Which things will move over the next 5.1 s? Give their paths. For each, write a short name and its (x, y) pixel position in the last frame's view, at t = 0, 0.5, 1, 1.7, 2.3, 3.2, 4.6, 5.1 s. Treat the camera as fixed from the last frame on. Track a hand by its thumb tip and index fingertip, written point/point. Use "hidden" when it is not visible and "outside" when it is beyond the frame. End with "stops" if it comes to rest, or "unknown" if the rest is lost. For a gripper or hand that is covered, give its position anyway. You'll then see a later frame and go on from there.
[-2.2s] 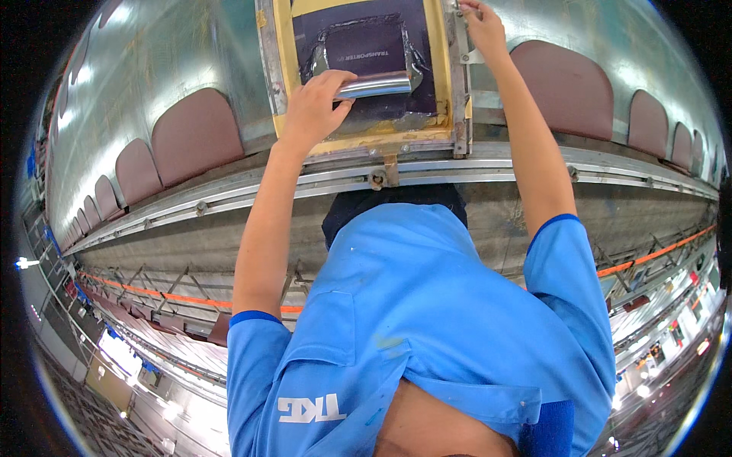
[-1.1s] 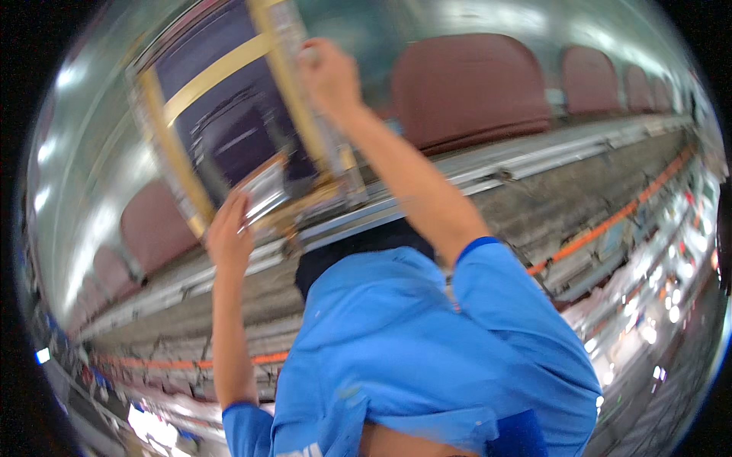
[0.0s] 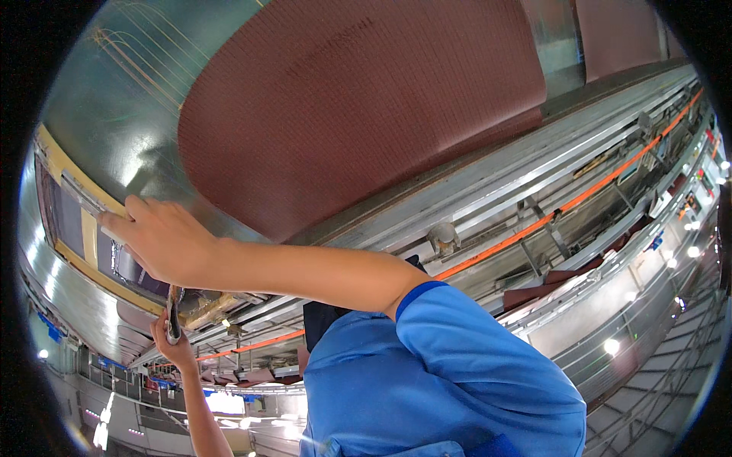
screen printing frame with yellow tape: (114, 249) (130, 265) (130, 265) (130, 265) (113, 268) (119, 284) (123, 395) (123, 395)
metal-handled squeegee: (174, 314) (166, 317) (169, 316) (168, 318) (169, 311) (188, 290) (127, 261) (136, 266)
left hand: (173, 326)/(165, 311) (166, 329)/(159, 314) (169, 329)/(162, 313) (165, 329)/(158, 315) (169, 323)/(161, 313) (194, 299)/(185, 294) (131, 275)/(119, 266) (139, 270)/(126, 257)
right hand: (135, 252)/(114, 223) (90, 202)/(89, 136) (115, 101)/outside (113, 149)/(139, 72) (135, 274)/(121, 232) (113, 166)/(120, 149) (96, 284)/(70, 270) (137, 272)/(130, 257)

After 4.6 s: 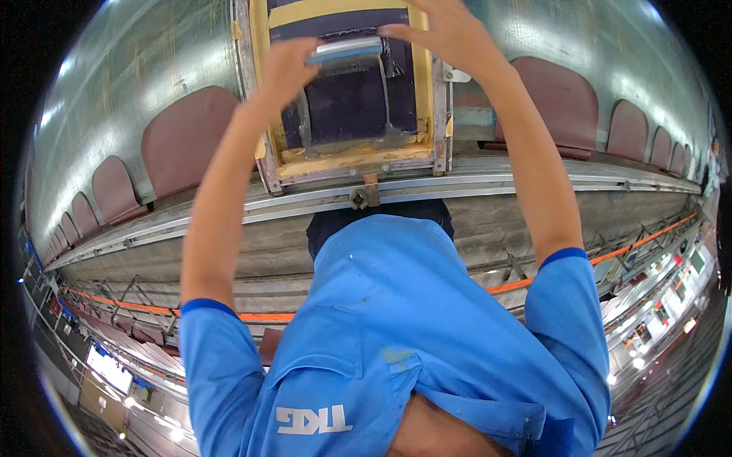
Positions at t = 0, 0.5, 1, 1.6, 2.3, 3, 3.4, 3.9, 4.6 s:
screen printing frame with yellow tape: (343, 63) (343, 63) (343, 63) (343, 63) (297, 52) (236, 70) (219, 75) stops
metal-handled squeegee: (345, 51) (352, 62) (352, 79) (361, 101) (320, 124) (248, 169) (228, 83) (226, 96) (224, 60)
left hand: (318, 64)/(322, 46) (335, 70)/(336, 50) (334, 82)/(337, 68) (333, 109)/(346, 93) (296, 145)/(299, 122) (236, 190)/(233, 169) (208, 102)/(207, 81) (214, 110)/(213, 94) (209, 77)/(209, 64)
right hand: (399, 17)/outside (365, 63)/(385, 50) (368, 81)/(380, 67) (374, 107)/(381, 88) (432, 0)/outside (336, 19)/(340, 18) (250, 50)/(264, 20) (242, 97)/(250, 85) (242, 62)/(246, 48)

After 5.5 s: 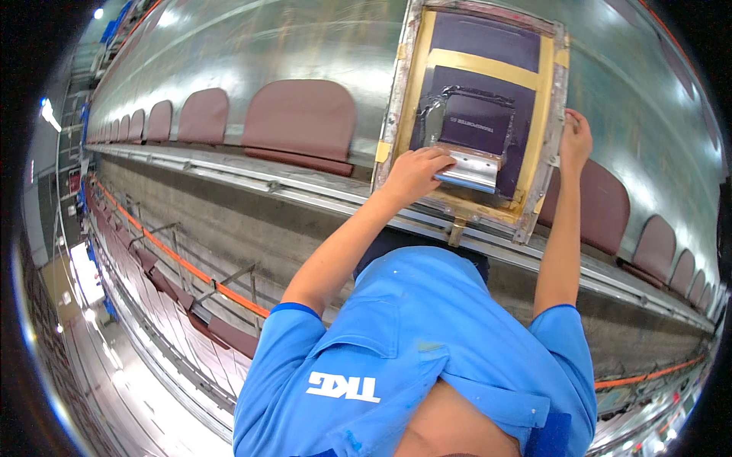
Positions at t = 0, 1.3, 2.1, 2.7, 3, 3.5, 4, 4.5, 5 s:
screen printing frame with yellow tape: (475, 105) (366, 73) (366, 73) (366, 73) (374, 77) (323, 66) (261, 72) (267, 73) (260, 73)
metal-handled squeegee: (465, 169) (364, 84) (365, 96) (358, 115) (359, 125) (285, 122) (238, 95) (248, 111) (261, 75)
left hand: (437, 176)/(451, 160) (339, 93)/(345, 78) (344, 102)/(349, 91) (338, 113)/(344, 106) (340, 129)/(347, 114) (276, 141)/(276, 124) (241, 114)/(235, 99) (232, 119)/(239, 108) (249, 83)/(257, 75)
right hand: (566, 113)/(565, 111) (385, 73)/(399, 53) (382, 104)/(390, 96) (379, 122)/(384, 114) (455, 82)/(473, 74) (402, 45)/(409, 43) (317, 53)/(323, 52) (317, 58)/(328, 54) (268, 82)/(275, 74)

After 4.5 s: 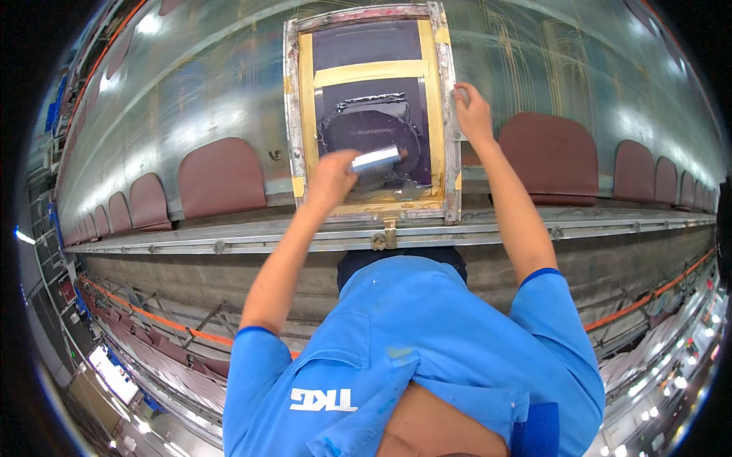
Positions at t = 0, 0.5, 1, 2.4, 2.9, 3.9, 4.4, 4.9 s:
screen printing frame with yellow tape: (373, 109) (371, 109) (371, 109) (316, 110) (234, 136) stops
metal-handled squeegee: (376, 160) (375, 111) (377, 133) (325, 178) (243, 196) (239, 147) (240, 160) (244, 165)
left hand: (353, 174)/(359, 158) (356, 123)/(361, 111) (356, 140)/(362, 128) (308, 195)/(311, 176) (230, 212)/(231, 193) (230, 158)/(231, 145) (230, 170)/(230, 159) (232, 171)/(234, 160)
right hand: (453, 91)/(457, 86) (392, 120)/(400, 110) (392, 139)/(400, 131) (406, 71)/(411, 67) (293, 106)/(297, 101) (250, 150)/(254, 140) (250, 162)/(251, 152) (257, 167)/(254, 157)

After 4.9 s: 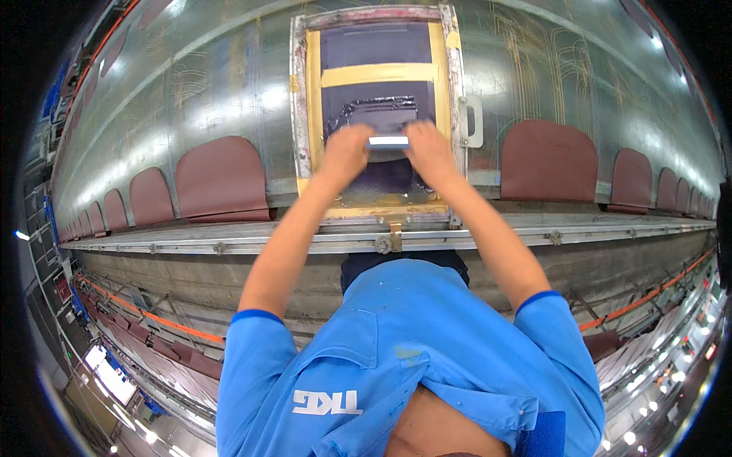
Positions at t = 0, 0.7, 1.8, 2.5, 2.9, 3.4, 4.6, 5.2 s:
screen printing frame with yellow tape: (379, 107) (378, 105) (316, 112) (306, 109) (306, 109) (306, 109) (209, 132) (204, 139)
metal-handled squeegee: (388, 143) (385, 176) (312, 200) (305, 137) (309, 143) (311, 130) (208, 196) (204, 173)
left hand: (366, 148)/(374, 135) (360, 189)/(368, 171) (293, 216)/(299, 198) (288, 146)/(290, 132) (290, 147)/(292, 137) (291, 138)/(293, 126) (201, 215)/(197, 196) (191, 188)/(191, 172)
right hand: (405, 148)/(409, 136) (471, 82)/(471, 80) (405, 91)/(408, 85) (325, 138)/(332, 127) (331, 144)/(334, 136) (333, 134)/(336, 127) (261, 102)/(268, 98) (230, 119)/(245, 99)

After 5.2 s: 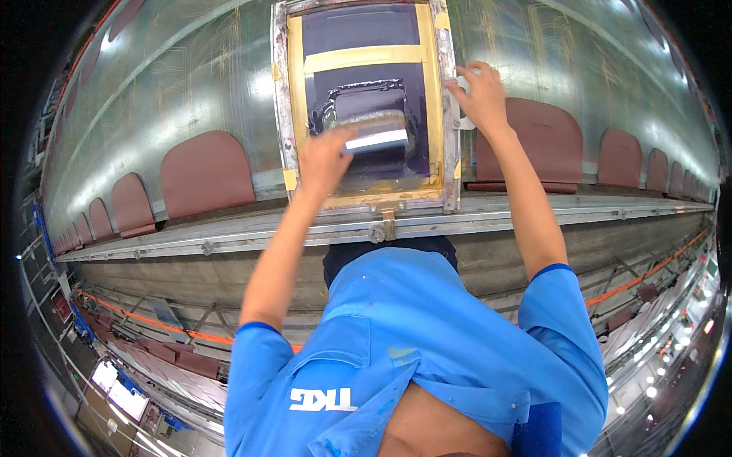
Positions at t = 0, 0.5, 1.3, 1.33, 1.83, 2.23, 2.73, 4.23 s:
screen printing frame with yellow tape: (366, 94) (366, 94) (366, 94) (366, 94) (369, 91) (319, 92) (231, 120) (219, 127)
metal-handled squeegee: (375, 137) (366, 123) (369, 80) (370, 88) (381, 147) (323, 170) (234, 186) (224, 154)
left hand: (345, 155)/(353, 133) (350, 127)/(345, 109) (350, 94)/(349, 78) (351, 97)/(351, 81) (362, 158)/(363, 142) (307, 190)/(307, 170) (224, 209)/(220, 190) (215, 161)/(214, 150)
right hand: (442, 82)/(454, 68) (386, 121)/(394, 109) (389, 91)/(395, 78) (389, 95)/(395, 82) (461, 76)/(466, 70) (414, 59)/(415, 57) (297, 84)/(302, 79) (238, 155)/(239, 143)

